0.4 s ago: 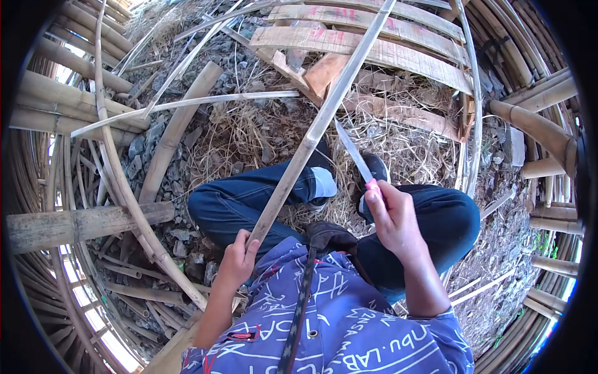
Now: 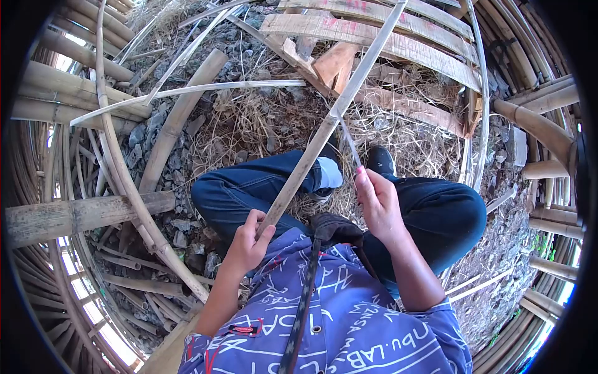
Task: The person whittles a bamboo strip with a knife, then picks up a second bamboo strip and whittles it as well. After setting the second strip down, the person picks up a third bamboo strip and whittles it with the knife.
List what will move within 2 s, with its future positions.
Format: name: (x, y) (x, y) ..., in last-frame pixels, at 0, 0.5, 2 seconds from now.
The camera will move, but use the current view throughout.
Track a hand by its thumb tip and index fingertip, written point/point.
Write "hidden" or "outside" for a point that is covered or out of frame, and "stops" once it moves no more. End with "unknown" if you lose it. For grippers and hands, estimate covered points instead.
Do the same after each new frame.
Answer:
long flat bamboo strip: (334, 117) (335, 124) (351, 111)
knife with pink handle: (355, 154) (352, 156) (329, 135)
left hand: (272, 224)/(265, 222) (275, 232)/(268, 230) (266, 244)/(264, 245)
right hand: (358, 171)/(356, 188) (356, 165)/(355, 189) (337, 151)/(350, 156)

